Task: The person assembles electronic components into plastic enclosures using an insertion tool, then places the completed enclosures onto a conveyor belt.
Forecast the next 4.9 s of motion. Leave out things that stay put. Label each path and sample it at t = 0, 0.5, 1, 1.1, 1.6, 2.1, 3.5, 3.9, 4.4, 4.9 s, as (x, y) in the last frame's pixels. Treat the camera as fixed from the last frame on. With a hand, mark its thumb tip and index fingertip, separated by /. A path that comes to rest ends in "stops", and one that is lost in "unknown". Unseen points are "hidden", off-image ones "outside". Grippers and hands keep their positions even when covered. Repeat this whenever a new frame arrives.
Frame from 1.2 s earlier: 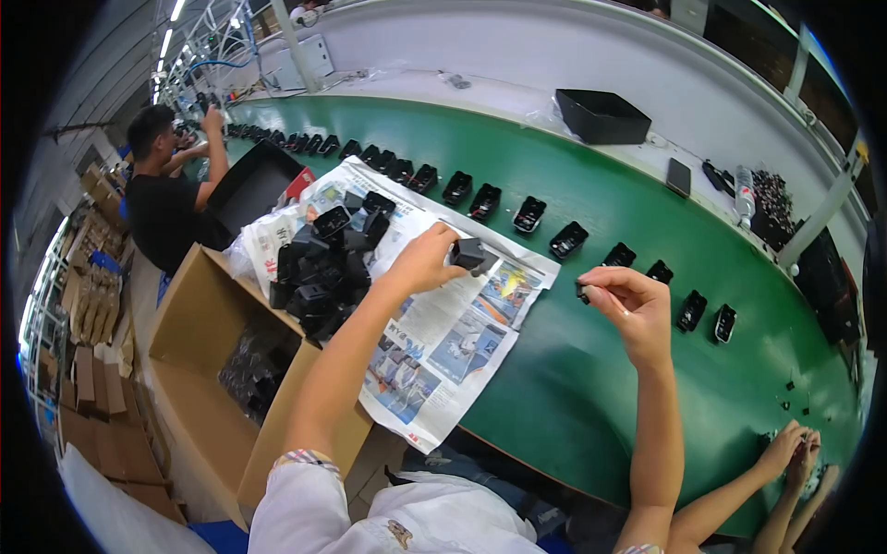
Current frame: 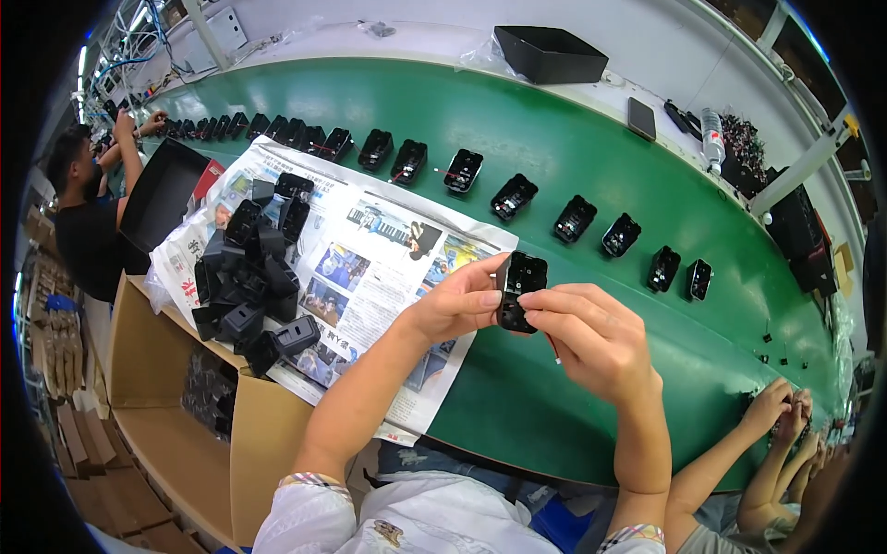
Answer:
black plastic enclosure: (521, 291) (528, 312) (527, 307) (531, 301) (529, 292) (526, 291) (690, 255) (712, 289) (704, 282) (704, 282)
black plastic enclosure: (262, 355) (262, 355) (262, 355) (262, 355) (262, 355) (262, 355) (262, 355) (310, 352) (404, 344) (532, 325)
small wired electronic component: (521, 303) (524, 321) (531, 320) (533, 313) (531, 306) (521, 305) hidden hidden hidden hidden
small wired electronic component: (764, 357) (764, 357) (764, 357) (764, 357) (764, 357) (764, 357) (764, 357) (764, 357) (749, 350) (739, 263)
left hand: (496, 296)/(530, 263) (503, 304)/(546, 295) (509, 302)/(547, 289) (509, 303)/(545, 278) (505, 300)/(534, 255) (504, 297)/(536, 262) (459, 320)/(465, 252) (310, 356)/(304, 303) (307, 344)/(316, 312) (475, 285)/(518, 276)
right hand: (550, 321)/(542, 314) (557, 350)/(545, 333) (551, 327)/(545, 314) (550, 316)/(548, 302) (544, 315)/(553, 305) (535, 323)/(542, 304) (676, 287)/(684, 270) (703, 313)/(706, 298) (753, 345)/(759, 335) (736, 272)/(732, 267)

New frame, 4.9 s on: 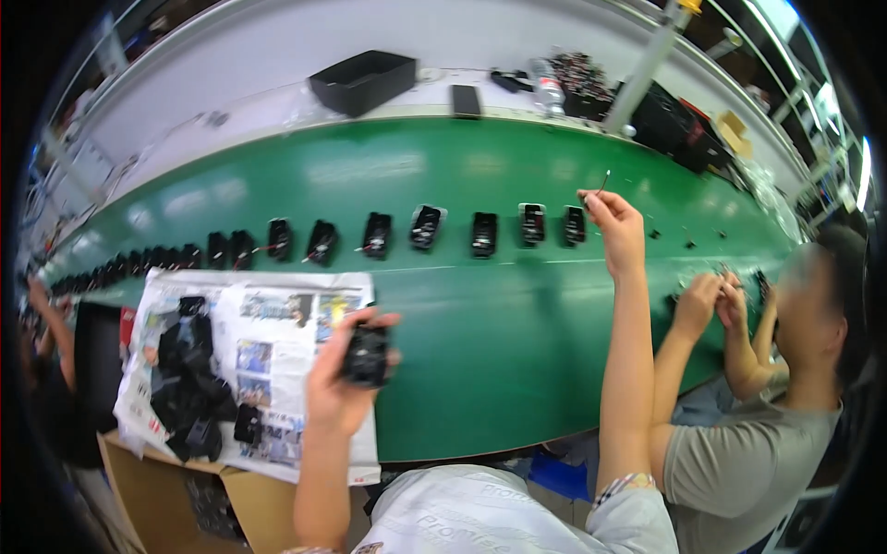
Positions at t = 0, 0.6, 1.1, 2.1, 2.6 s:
black plastic enclosure: (366, 355) (400, 343) (386, 369) (385, 367) (412, 349)
small wired electronic component: (586, 198) (430, 348) (435, 341) (406, 376) hidden
left hand: (335, 334)/(368, 311) (393, 330)/(419, 294) (404, 400)/(423, 314) (343, 346)/(421, 347) (391, 313)/(439, 364)
right hand: (596, 203)/(591, 200) (445, 345)/(447, 338) (446, 342)/(454, 339) (449, 389)/(439, 350) (458, 395)/(450, 349)

